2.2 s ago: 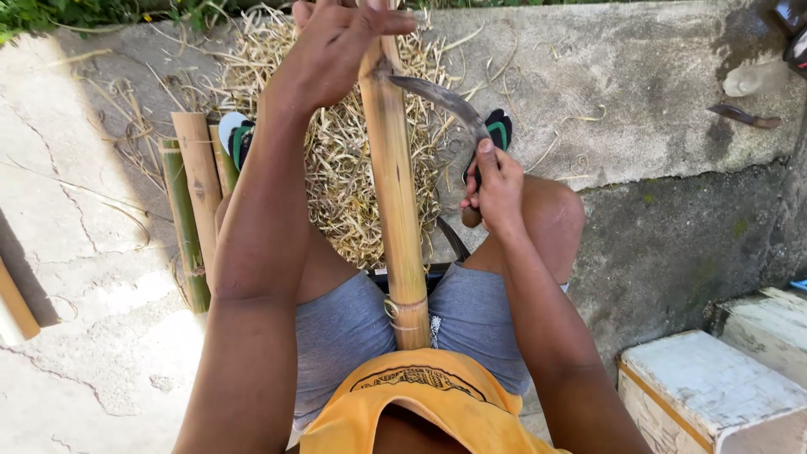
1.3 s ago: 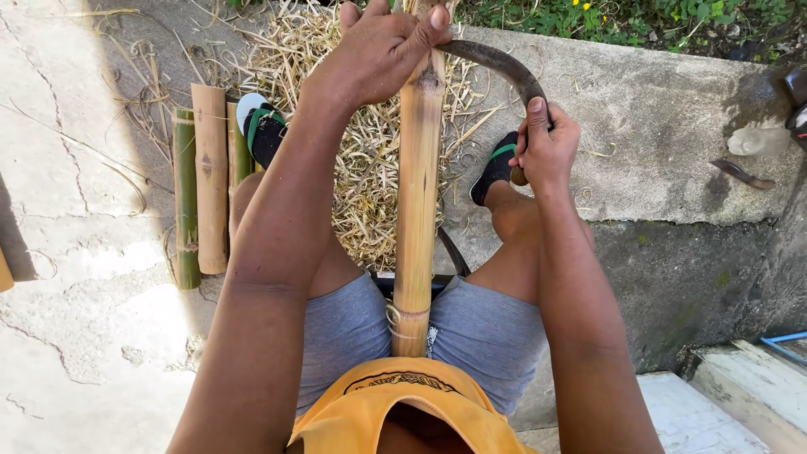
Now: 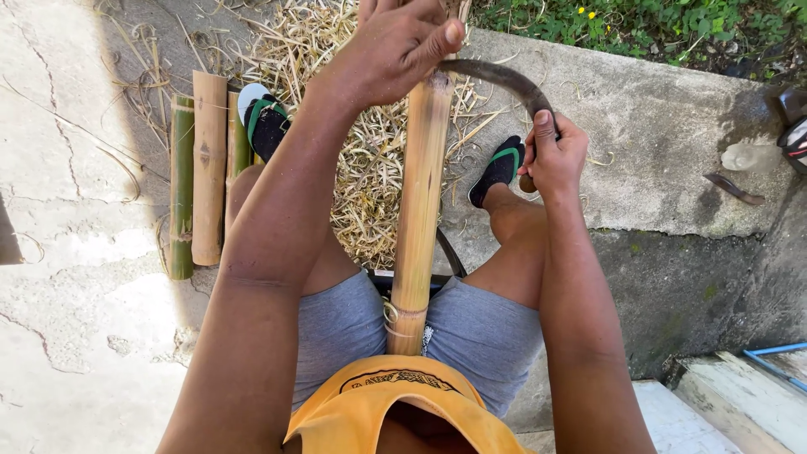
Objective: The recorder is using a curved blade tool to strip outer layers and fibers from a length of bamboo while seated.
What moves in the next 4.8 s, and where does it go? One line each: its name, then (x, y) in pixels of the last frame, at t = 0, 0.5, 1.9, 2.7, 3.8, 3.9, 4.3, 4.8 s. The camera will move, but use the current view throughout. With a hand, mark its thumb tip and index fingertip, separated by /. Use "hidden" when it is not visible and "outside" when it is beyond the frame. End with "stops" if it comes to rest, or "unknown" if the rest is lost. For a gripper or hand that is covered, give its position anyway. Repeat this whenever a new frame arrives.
curved sickle blade with wooden handle: (530, 92) (536, 72) (534, 68) (530, 76) (539, 59) (536, 56) (529, 68) (566, 83)
left hand: (452, 31)/(449, 56) (458, 49)/(451, 63) (464, 45)/(438, 70) (463, 46)/(444, 65) (464, 44)/(447, 63) (465, 42)/(446, 64) (467, 41)/(438, 68) (443, 90)/(438, 69)
right hand: (543, 112)/(531, 141) (549, 86)/(540, 115) (542, 84)/(545, 111) (544, 92)/(539, 124) (550, 72)/(554, 98) (546, 68)/(553, 94) (542, 81)/(548, 113) (583, 105)/(567, 139)

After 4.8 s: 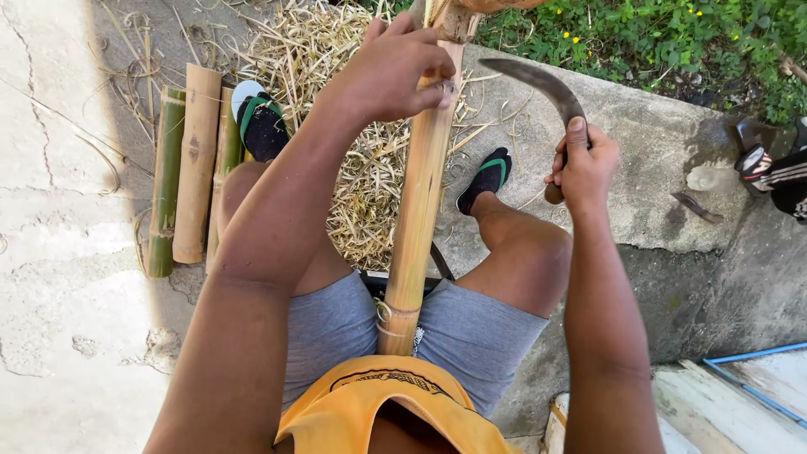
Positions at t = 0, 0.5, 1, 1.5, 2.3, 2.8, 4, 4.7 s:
curved sickle blade with wooden handle: (562, 97) (530, 121) (525, 114) (514, 128) (458, 162) (547, 150) (486, 170) (489, 166)
left hand: (451, 95)/(446, 75) (435, 25)/(425, 54) (473, 56)/(452, 77) (480, 60)/(449, 78) (459, 33)/(451, 60) (395, 10)/(402, 45) (452, 106)/(434, 100) (454, 102)/(440, 108)
right hand: (578, 119)/(561, 149) (544, 144)/(523, 167) (530, 133)/(519, 160) (523, 147)/(508, 180) (475, 170)/(465, 197) (529, 190)/(545, 185) (519, 192)/(527, 186) (517, 190)/(525, 190)

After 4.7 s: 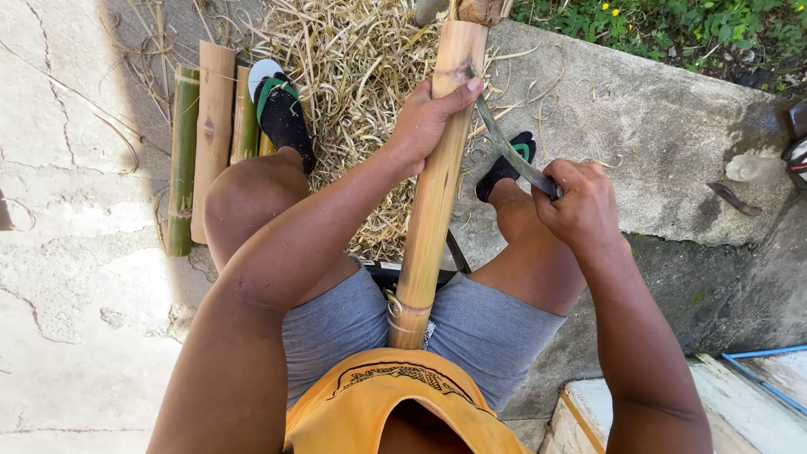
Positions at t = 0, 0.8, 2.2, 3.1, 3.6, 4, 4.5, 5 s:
curved sickle blade with wooden handle: (511, 155) (510, 149) (517, 142) (535, 152) (500, 160) (505, 158) (508, 152) (497, 156)
left hand: (478, 85)/(461, 89) (474, 84)/(462, 87) (475, 84)/(457, 85) (456, 50)/(445, 87) (480, 105)/(452, 75) (481, 98)/(452, 74) (481, 94)/(449, 70) (478, 89)/(450, 67)
right hand: (539, 183)/(549, 183) (544, 177)/(554, 182) (557, 170)/(567, 173) (536, 183)/(548, 195) (524, 192)/(531, 192) (526, 187)/(534, 190) (535, 184)/(542, 185) (521, 186)/(528, 190)

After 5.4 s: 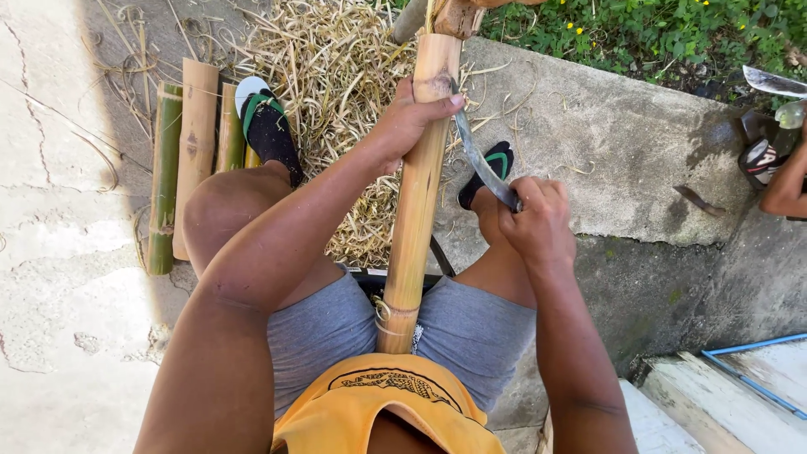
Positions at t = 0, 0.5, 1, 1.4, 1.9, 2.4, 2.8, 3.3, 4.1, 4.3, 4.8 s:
curved sickle blade with wooden handle: (479, 164) (472, 154) (517, 162) (492, 172) (468, 163) (469, 162) (464, 160) (466, 157) (469, 149) (470, 143) (507, 172)
left hand: (460, 101)/(434, 83) (454, 87)/(434, 82) (446, 53)/(425, 82) (436, 67)/(418, 73) (452, 102)/(438, 115) (452, 96)/(439, 116) (448, 94)/(435, 116) (453, 86)/(440, 112) (453, 76)/(441, 102) (454, 69)/(445, 95) (455, 37)/(446, 32)
right hand: (506, 192)/(513, 192) (501, 174)/(510, 180) (515, 200)/(536, 194) (505, 209)/(524, 200) (491, 201)/(508, 187) (490, 201)/(507, 184) (492, 196)/(503, 182) (491, 195)/(504, 182) (496, 189)/(507, 173) (500, 182)/(509, 168) (514, 215)/(533, 208)

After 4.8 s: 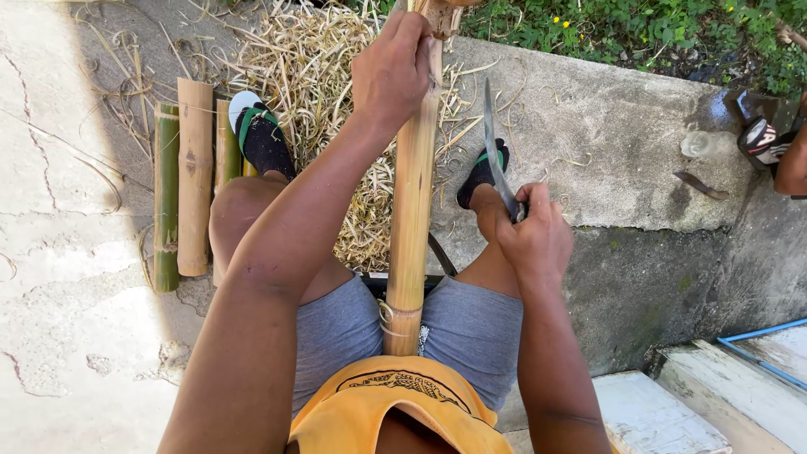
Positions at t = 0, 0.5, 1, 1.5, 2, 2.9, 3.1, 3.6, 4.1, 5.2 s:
curved sickle blade with wooden handle: (494, 164) (527, 190) (560, 210) (575, 218) (566, 215) (484, 99) (488, 62) (481, 40) (479, 65) (471, 82)
long shaved bamboo pole: (411, 197) (415, 204) (415, 228) (419, 234) (425, 232) (426, 197) stops
left hand: (431, 36)/(422, 32) (461, 105)/(405, 67) (450, 174)/(408, 134) (438, 239)/(429, 202) (446, 242)/(438, 210) (431, 57)/(420, 45) (426, 35)/(416, 39) (426, 13)/(414, 15) (431, 35)/(414, 32) (412, 55)/(401, 62)
right hand: (505, 206)/(523, 197) (511, 219)/(533, 218) (529, 234)/(547, 238) (553, 245)/(549, 245) (551, 243)/(543, 244) (504, 118)/(492, 137) (503, 81)/(496, 104) (497, 53)/(495, 78) (493, 83)/(489, 108) (485, 95)/(490, 118)

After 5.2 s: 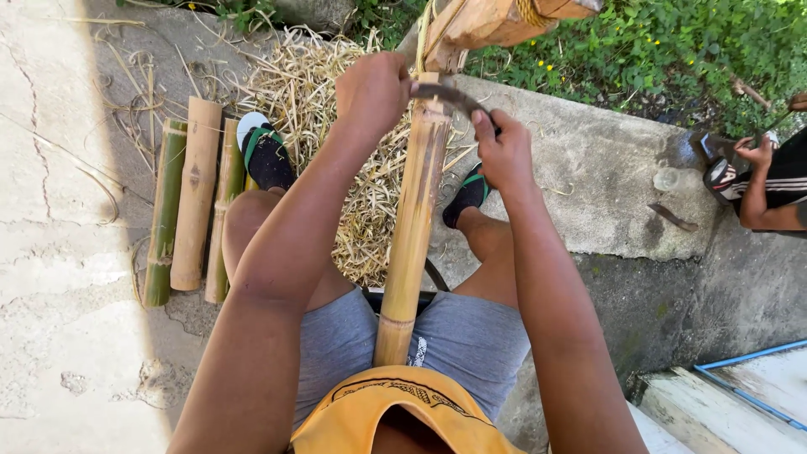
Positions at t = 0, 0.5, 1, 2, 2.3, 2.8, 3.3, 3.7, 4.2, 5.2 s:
curved sickle blade with wooden handle: (464, 102) (481, 71) (475, 101) (472, 115) (467, 178) (450, 197) (455, 112) (431, 243) (453, 111) (450, 177)
left hand: (411, 76)/(401, 82) (438, 51)/(428, 53) (426, 80)/(413, 79) (426, 90)/(419, 90) (421, 159)/(415, 160) (401, 187)/(399, 185) (406, 95)/(399, 95) (384, 231)/(378, 229) (405, 92)/(401, 95) (402, 166)/(401, 167)
right hand: (476, 115)/(480, 136) (495, 91)/(488, 113) (485, 116)/(479, 137) (486, 130)/(488, 151) (476, 193)/(478, 203) (463, 207)/(463, 219) (470, 126)/(481, 142) (445, 244)/(450, 254) (467, 129)/(471, 147) (463, 193)/(464, 206)

